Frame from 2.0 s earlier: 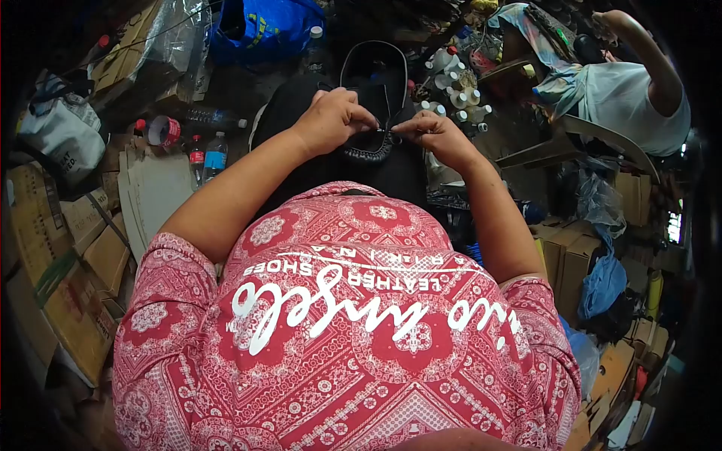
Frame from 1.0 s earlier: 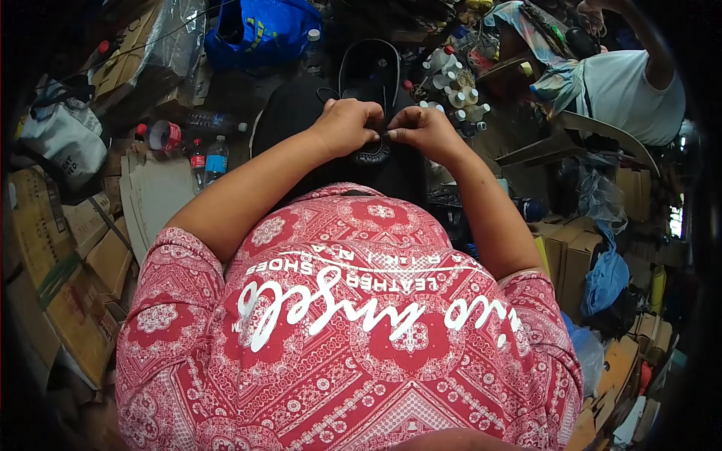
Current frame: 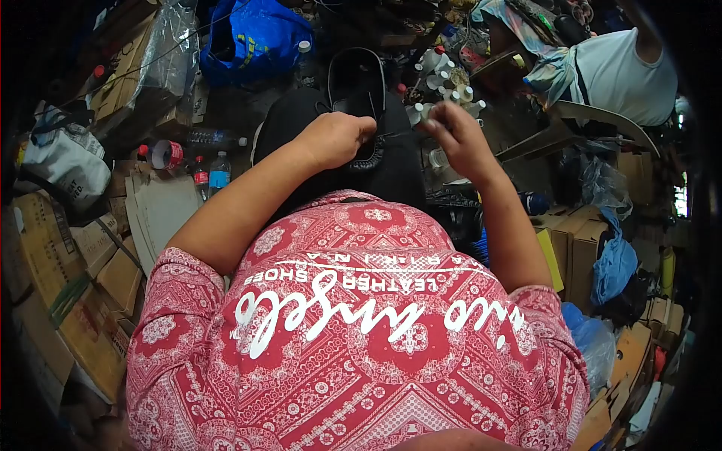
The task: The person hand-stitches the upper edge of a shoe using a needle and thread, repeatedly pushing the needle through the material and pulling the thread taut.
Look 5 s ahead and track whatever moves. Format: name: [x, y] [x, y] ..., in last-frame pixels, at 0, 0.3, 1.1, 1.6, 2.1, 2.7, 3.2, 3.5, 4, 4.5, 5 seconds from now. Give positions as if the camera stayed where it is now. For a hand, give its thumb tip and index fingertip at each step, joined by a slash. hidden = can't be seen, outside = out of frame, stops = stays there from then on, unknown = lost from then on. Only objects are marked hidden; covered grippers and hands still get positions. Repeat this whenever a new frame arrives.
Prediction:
sewing needle with dark thread: [422, 124] [413, 95] [450, 115] [441, 144] [388, 123] [383, 134] [380, 134] [376, 120] [380, 138] [413, 144] [428, 104]
sewing needle with dark thread: [371, 107] [369, 106] [305, 134] [240, 139] [375, 105] [379, 122] [377, 128] [372, 118] [362, 104] [253, 115] [325, 97]
left hand: [363, 138]/[367, 134] [361, 137]/[365, 132] [295, 138]/[297, 136] [232, 109]/[237, 110] [373, 124]/[376, 98] [372, 133]/[378, 120] [364, 138]/[381, 131] [363, 131]/[374, 120] [357, 120]/[365, 100] [249, 114]/[229, 112] [333, 108]/[338, 82]
right hand: [428, 125]/[432, 119] [421, 103]/[421, 95] [451, 127]/[447, 122] [446, 152]/[456, 147] [406, 126]/[396, 119] [395, 139]/[391, 133] [400, 140]/[388, 139] [386, 135]/[381, 136] [387, 140]/[387, 142] [420, 146]/[424, 148] [437, 111]/[432, 98]

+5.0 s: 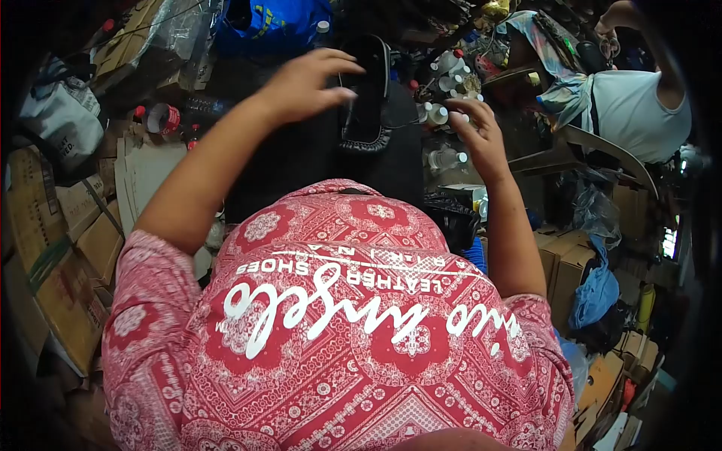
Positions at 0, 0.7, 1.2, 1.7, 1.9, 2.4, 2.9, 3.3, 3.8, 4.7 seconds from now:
sewing needle with dark thread: [446, 106] [406, 135] [399, 128] [396, 128] [391, 126] [389, 125] stops
sewing needle with dark thread: [341, 81] [396, 107] [390, 111] [390, 111] [390, 112] [386, 99] [368, 125] [372, 119] [325, 112] [374, 123]
left hand: [347, 93]/[357, 67] [394, 116]/[387, 104] [386, 119]/[382, 108] [379, 118]/[391, 115] [379, 119]/[390, 114] [377, 99]/[389, 92] [337, 125]/[359, 113] [347, 119]/[357, 112] [302, 116]/[307, 108] [352, 124]/[363, 120]
right hand: [454, 115]/[450, 100] [418, 148]/[432, 151] [418, 142]/[411, 129] [416, 139]/[407, 129] [414, 134]/[402, 126] [401, 133]/[396, 125] [399, 150]/[390, 131] [408, 142]/[394, 128] [405, 147]/[391, 132] [417, 138]/[393, 127]

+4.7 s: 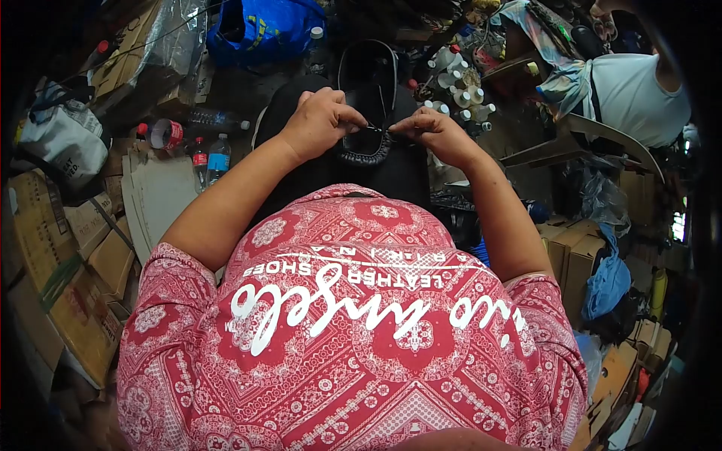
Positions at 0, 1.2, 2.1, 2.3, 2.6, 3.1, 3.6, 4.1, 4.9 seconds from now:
sewing needle with dark thread: [386, 131] [387, 131] [386, 125] [384, 125] [384, 130] [407, 137] [420, 115] [393, 115] [417, 101]
left hand: [352, 130]/[362, 125] [355, 130]/[363, 129] [361, 137]/[366, 123] [371, 135]/[369, 122] [368, 130]/[366, 124] [366, 129]/[369, 122] [372, 128]/[374, 124] [368, 129]/[370, 124] [373, 126]/[377, 135]
right hand: [418, 139]/[393, 129] [414, 138]/[394, 129] [402, 142]/[391, 125] [397, 137]/[389, 124] [394, 133]/[395, 132] [412, 143]/[411, 140] [425, 117]/[427, 109] [409, 127]/[404, 126] [429, 102]/[421, 113]

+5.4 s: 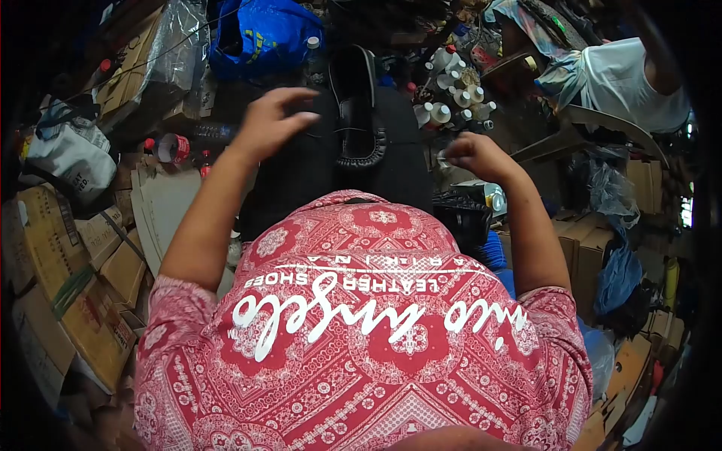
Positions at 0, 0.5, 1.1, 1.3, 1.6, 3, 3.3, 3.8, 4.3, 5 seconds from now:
sewing needle with dark thread: [442, 153] [393, 128] [387, 133] [386, 134] [384, 130] [425, 149] [427, 152] [416, 123] [395, 138] [390, 129]
sewing needle with dark thread: hidden hidden hidden hidden hidden [312, 86] [288, 73] hidden hidden [378, 108]
left hand: [311, 117]/[311, 95] [378, 131]/[377, 111] [375, 133]/[386, 124] [372, 136]/[389, 127] [368, 136]/[385, 128] [307, 69]/[294, 97] [292, 65]/[296, 82] [352, 178]/[361, 160] [387, 125]/[382, 89] [377, 123]/[377, 113]
right hand: [452, 164]/[447, 156] [409, 129]/[402, 123] [400, 141]/[395, 134] [400, 142]/[394, 134] [399, 137]/[392, 140] [422, 156]/[438, 164] [431, 151]/[426, 153] [426, 117]/[422, 116] [401, 149]/[411, 146] [412, 141]/[400, 131]

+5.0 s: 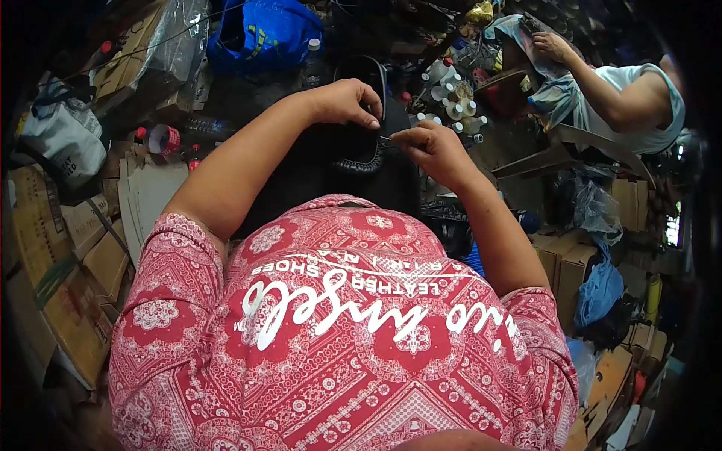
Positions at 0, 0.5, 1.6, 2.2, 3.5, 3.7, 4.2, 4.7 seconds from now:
sewing needle with dark thread: [386, 138] [385, 138] [382, 139] [380, 139] [381, 136] [377, 143] [386, 138] [428, 151]
sewing needle with dark thread: [376, 116] [379, 120] [246, 79] [359, 133] [372, 136] [371, 144] [361, 141] hidden
left hand: [374, 131]/[375, 121] [373, 131]/[382, 126] [236, 74]/[252, 63] [338, 134]/[345, 131] [364, 143]/[365, 131] [368, 147]/[369, 137] [352, 146]/[351, 139] [369, 140]/[372, 135]
right hand: [407, 150]/[396, 140] [406, 147]/[394, 138] [396, 147]/[390, 137] [401, 151]/[388, 139] [391, 147]/[384, 137] [384, 145]/[384, 140] [395, 146]/[396, 142] [431, 156]/[432, 156]

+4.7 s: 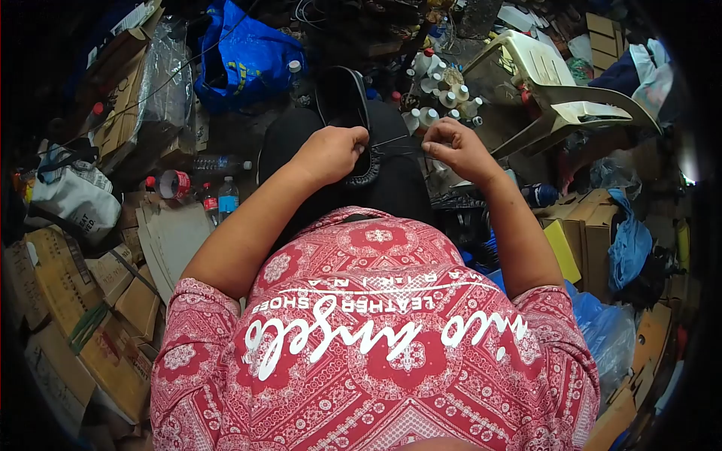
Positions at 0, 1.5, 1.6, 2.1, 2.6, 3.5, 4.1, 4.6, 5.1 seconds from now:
sewing needle with dark thread: [421, 144] [406, 95] [395, 90] [425, 114] [378, 138] [371, 141] [370, 142] [402, 141] [419, 157]
sewing needle with dark thread: hidden [343, 138] [346, 136] [358, 131] [367, 128] [368, 135] [358, 141] [311, 92] [281, 89]
left hand: [361, 147]/[362, 141] [331, 132]/[327, 140] [351, 129]/[356, 137] [311, 142]/[305, 118] [364, 142]/[358, 130] [357, 148]/[372, 138] [352, 142]/[350, 110] [304, 76]/[315, 104] [285, 82]/[291, 100]
right hand: [424, 148]/[426, 148] [437, 70]/[425, 74] [421, 63]/[408, 70] [434, 123]/[425, 113] [394, 137]/[386, 132] [386, 147]/[379, 147] [383, 145]/[380, 139] [407, 144]/[413, 147] [418, 159]/[420, 166]

